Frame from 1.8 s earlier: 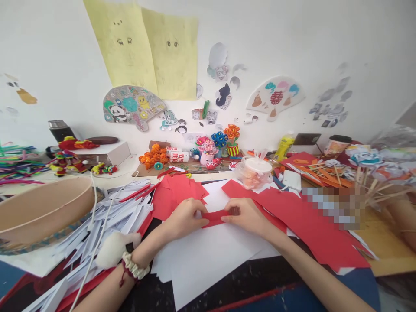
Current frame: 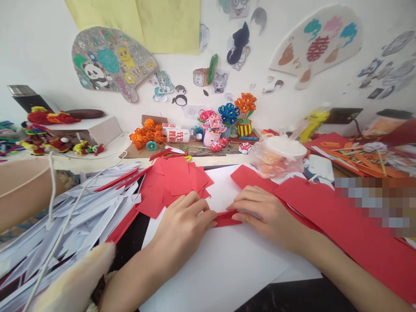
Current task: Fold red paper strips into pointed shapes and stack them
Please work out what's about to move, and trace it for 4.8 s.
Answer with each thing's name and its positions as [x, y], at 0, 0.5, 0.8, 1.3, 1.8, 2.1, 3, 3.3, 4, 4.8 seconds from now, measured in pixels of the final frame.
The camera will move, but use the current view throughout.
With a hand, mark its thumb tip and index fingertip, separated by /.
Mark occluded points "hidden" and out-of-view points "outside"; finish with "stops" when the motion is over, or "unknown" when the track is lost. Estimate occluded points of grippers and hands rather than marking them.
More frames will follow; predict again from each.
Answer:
red paper strip: [225, 218] [222, 220] [222, 220] [222, 219] [224, 219] [225, 219] [221, 220] [221, 220] [221, 219] [217, 215]
left hand: [216, 217]/[217, 218] [214, 220]/[216, 221] [213, 221]/[214, 223] [213, 220]/[214, 220] [213, 221]/[216, 221] [211, 223]/[216, 221] [212, 218]/[212, 217] [212, 217]/[213, 216] [205, 219]/[200, 228] [207, 215]/[203, 217]
right hand: [234, 214]/[228, 214] [236, 218]/[223, 216] [235, 217]/[226, 216] [236, 216]/[227, 216] [235, 220]/[228, 218] [239, 215]/[236, 219] [227, 212]/[224, 213] [226, 215]/[228, 217] [232, 218]/[234, 220] [224, 212]/[221, 215]

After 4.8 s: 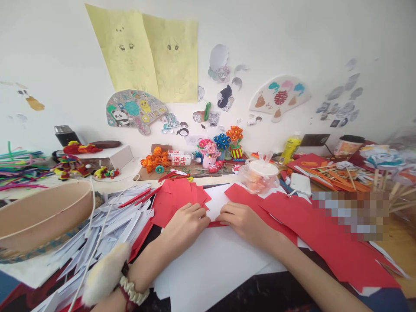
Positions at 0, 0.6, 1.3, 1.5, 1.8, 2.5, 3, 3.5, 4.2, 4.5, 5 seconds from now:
red paper strip: [216, 224] [216, 223] [218, 221] [218, 219] [218, 218] [214, 195] [211, 195] [148, 193] hidden hidden hidden
red paper strip: hidden hidden hidden hidden hidden hidden hidden hidden [187, 195] [191, 197] [212, 191]
left hand: [208, 223]/[205, 226] [207, 223]/[203, 230] [216, 221]/[215, 223] [215, 218]/[213, 225] [206, 215]/[208, 224] [206, 204]/[208, 201] [211, 199]/[210, 203] [146, 188]/[145, 194] [184, 198]/[177, 197] [188, 195]/[183, 196] [205, 190]/[210, 185]
right hand: [221, 221]/[219, 224] [220, 229]/[222, 227] [222, 218]/[221, 224] [222, 218]/[221, 223] [227, 214]/[223, 221] [215, 195]/[213, 207] [211, 190]/[214, 200] [215, 189]/[210, 192] [218, 199]/[210, 196] [212, 200]/[207, 197] [211, 192]/[214, 203]

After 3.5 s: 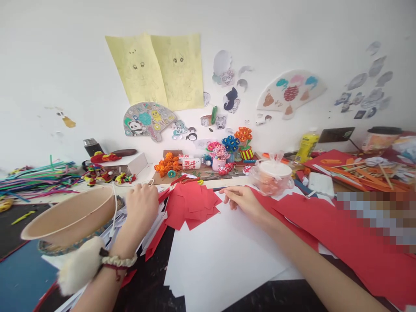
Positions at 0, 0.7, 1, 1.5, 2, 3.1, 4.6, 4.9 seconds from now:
red paper strip: hidden [198, 198] [201, 199] [221, 193] [226, 189] [220, 212] [226, 218] [224, 217]
left hand: [160, 191]/[159, 196] [196, 200]/[188, 200] [198, 197]/[194, 198] [214, 192]/[219, 187] [222, 199]/[227, 189] [222, 193]/[221, 195] [220, 191]/[221, 200] [219, 192]/[220, 199]
right hand: [224, 191]/[220, 194] [228, 201]/[220, 198] [222, 202]/[217, 199] [220, 194]/[225, 205] [225, 187]/[223, 197] [224, 194]/[227, 205] [225, 195]/[230, 210] [225, 198]/[229, 210]

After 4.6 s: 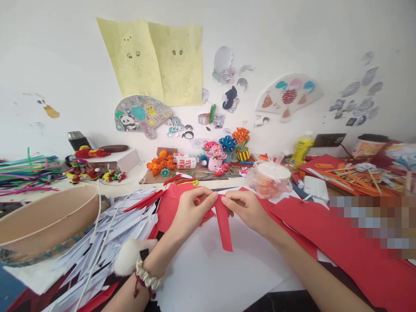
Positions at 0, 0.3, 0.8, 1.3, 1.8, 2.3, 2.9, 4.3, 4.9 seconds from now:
red paper strip: [224, 223] [222, 222] [226, 220] [222, 213] [222, 211] [226, 206] [227, 200] [224, 202] [222, 228]
left hand: [218, 194]/[219, 203] [217, 194]/[218, 202] [222, 198]/[217, 214] [224, 197]/[222, 212] [225, 200]/[220, 216] [226, 206]/[218, 221] [224, 209]/[219, 221] [214, 210]/[211, 215] [211, 242]/[217, 238]
right hand: [223, 198]/[228, 214] [223, 200]/[227, 214] [225, 195]/[231, 209] [227, 192]/[236, 208] [228, 191]/[238, 207] [232, 185]/[241, 201] [235, 183]/[239, 197] [233, 204]/[233, 209] [237, 241]/[227, 233]

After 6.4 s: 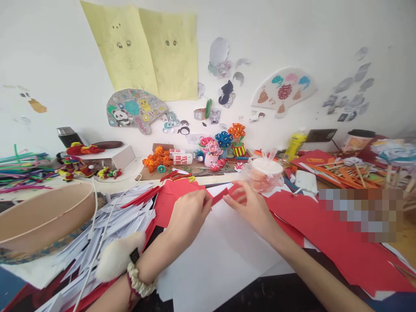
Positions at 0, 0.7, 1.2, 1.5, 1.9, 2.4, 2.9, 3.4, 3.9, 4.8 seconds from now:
red paper strip: [221, 195] [219, 185] [214, 197] [211, 203] [215, 201] [218, 204] [224, 203] [224, 197] [222, 200] [223, 201]
left hand: [210, 201]/[209, 210] [218, 195]/[215, 197] [216, 191]/[213, 191] [210, 188]/[210, 193] [214, 188]/[208, 199] [209, 187]/[206, 189] [213, 186]/[212, 191] [218, 188]/[216, 190] [215, 186]/[211, 192] [213, 188]/[210, 192]
right hand: [224, 197]/[231, 184] [217, 191]/[209, 184] [209, 203]/[205, 194] [211, 201]/[203, 193] [208, 199]/[205, 186] [215, 191]/[209, 192] [215, 191]/[214, 194] [217, 190]/[212, 185] [215, 193]/[209, 190] [215, 194]/[212, 195]

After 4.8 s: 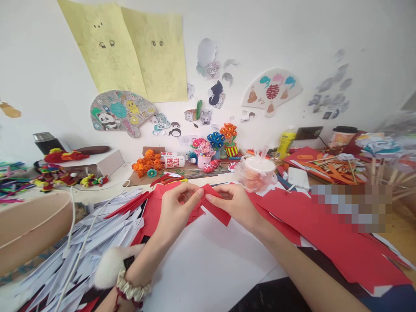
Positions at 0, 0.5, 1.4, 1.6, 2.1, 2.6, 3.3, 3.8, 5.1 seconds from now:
red paper strip: [215, 205] [215, 205] [221, 205] [220, 205] [213, 185] [217, 181] [207, 177] stops
left hand: [204, 190]/[202, 195] [204, 191]/[201, 198] [206, 196]/[198, 210] [205, 195]/[197, 210] [198, 187]/[193, 190] [209, 194]/[203, 199] [208, 191]/[206, 205] [209, 193]/[208, 206] [211, 195]/[207, 207]
right hand: [207, 197]/[204, 198] [206, 196]/[203, 200] [208, 196]/[205, 196] [209, 196]/[206, 199] [214, 186]/[222, 172] [210, 193]/[211, 198] [210, 190]/[212, 199] [210, 191]/[210, 201] [208, 191]/[211, 204]

